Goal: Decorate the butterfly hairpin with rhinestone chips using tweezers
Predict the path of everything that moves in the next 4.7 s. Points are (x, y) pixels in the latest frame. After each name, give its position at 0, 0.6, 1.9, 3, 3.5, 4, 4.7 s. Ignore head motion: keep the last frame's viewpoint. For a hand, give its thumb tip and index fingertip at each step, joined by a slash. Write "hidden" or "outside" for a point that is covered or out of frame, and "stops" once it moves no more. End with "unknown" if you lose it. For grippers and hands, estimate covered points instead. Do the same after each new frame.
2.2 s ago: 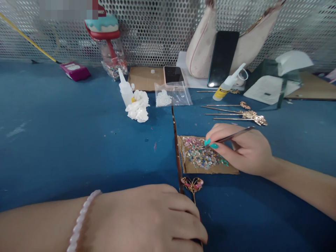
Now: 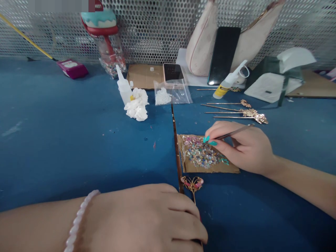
metal tweezers: (225, 136) (225, 137) (227, 141) (222, 128) (214, 125) (215, 126) (212, 125)
right hand: (211, 138)/(208, 142) (210, 138)/(208, 142) (210, 141)/(208, 148) (205, 131)/(205, 136) (200, 129)/(199, 134) (200, 131)/(201, 133) (200, 130)/(197, 133)

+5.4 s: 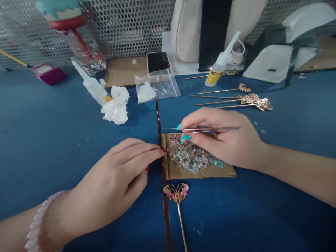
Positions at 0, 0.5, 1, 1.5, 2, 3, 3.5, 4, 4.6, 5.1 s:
metal tweezers: (204, 130) (204, 133) (201, 133) (199, 132) (201, 131) (203, 131) (205, 129) (204, 128) (204, 134) (207, 138)
right hand: (186, 132)/(180, 133) (186, 137)/(184, 132) (183, 138)/(182, 138) (182, 136)/(180, 138) (183, 137)/(181, 138) (183, 136)/(181, 138) (186, 135)/(184, 138) (186, 133)/(184, 135) (188, 140)/(188, 142) (191, 145)/(185, 146)

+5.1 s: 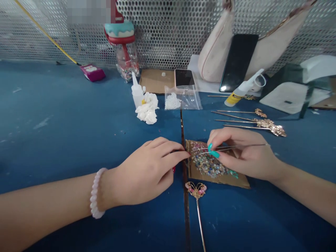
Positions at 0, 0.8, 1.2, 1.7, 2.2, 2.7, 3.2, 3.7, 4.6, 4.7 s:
metal tweezers: (231, 148) (237, 134) (236, 137) (243, 153) (246, 182) (243, 200) (243, 193) (247, 196) (247, 203) (249, 202)
small white tissue wad: hidden hidden hidden (168, 163) (166, 171) (164, 178) (162, 181) (163, 184) (162, 188) (163, 188)
left hand: (172, 164)/(189, 156) (171, 165)/(191, 156) (168, 163)/(189, 153) (185, 170)/(185, 153) (184, 172)/(189, 175) (180, 176)/(190, 182) (180, 176)/(192, 183) (184, 179)/(194, 187) (181, 180)/(194, 188) (185, 184)/(195, 189)
right hand: (214, 152)/(211, 151) (218, 133)/(217, 129) (215, 139)/(214, 136) (220, 157)/(219, 154) (217, 183)/(219, 178) (215, 198)/(217, 194) (214, 192)/(217, 195) (216, 194)/(214, 195) (215, 200)/(218, 200) (216, 198)/(220, 199)

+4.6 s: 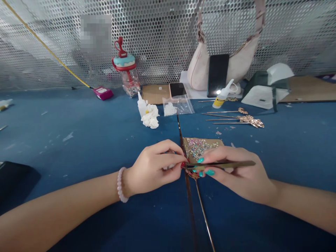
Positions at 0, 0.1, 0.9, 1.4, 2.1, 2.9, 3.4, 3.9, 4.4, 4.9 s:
metal tweezers: (220, 165) (221, 164) (220, 163) (223, 167) (224, 178) (222, 171) (224, 168) (223, 174) stops
right hand: (202, 168)/(204, 168) (203, 167)/(205, 166) (205, 166)/(206, 165) (206, 170)/(206, 168) (206, 179)/(200, 173) (207, 170)/(203, 170) (207, 163)/(206, 165) (206, 168)/(203, 169) stops

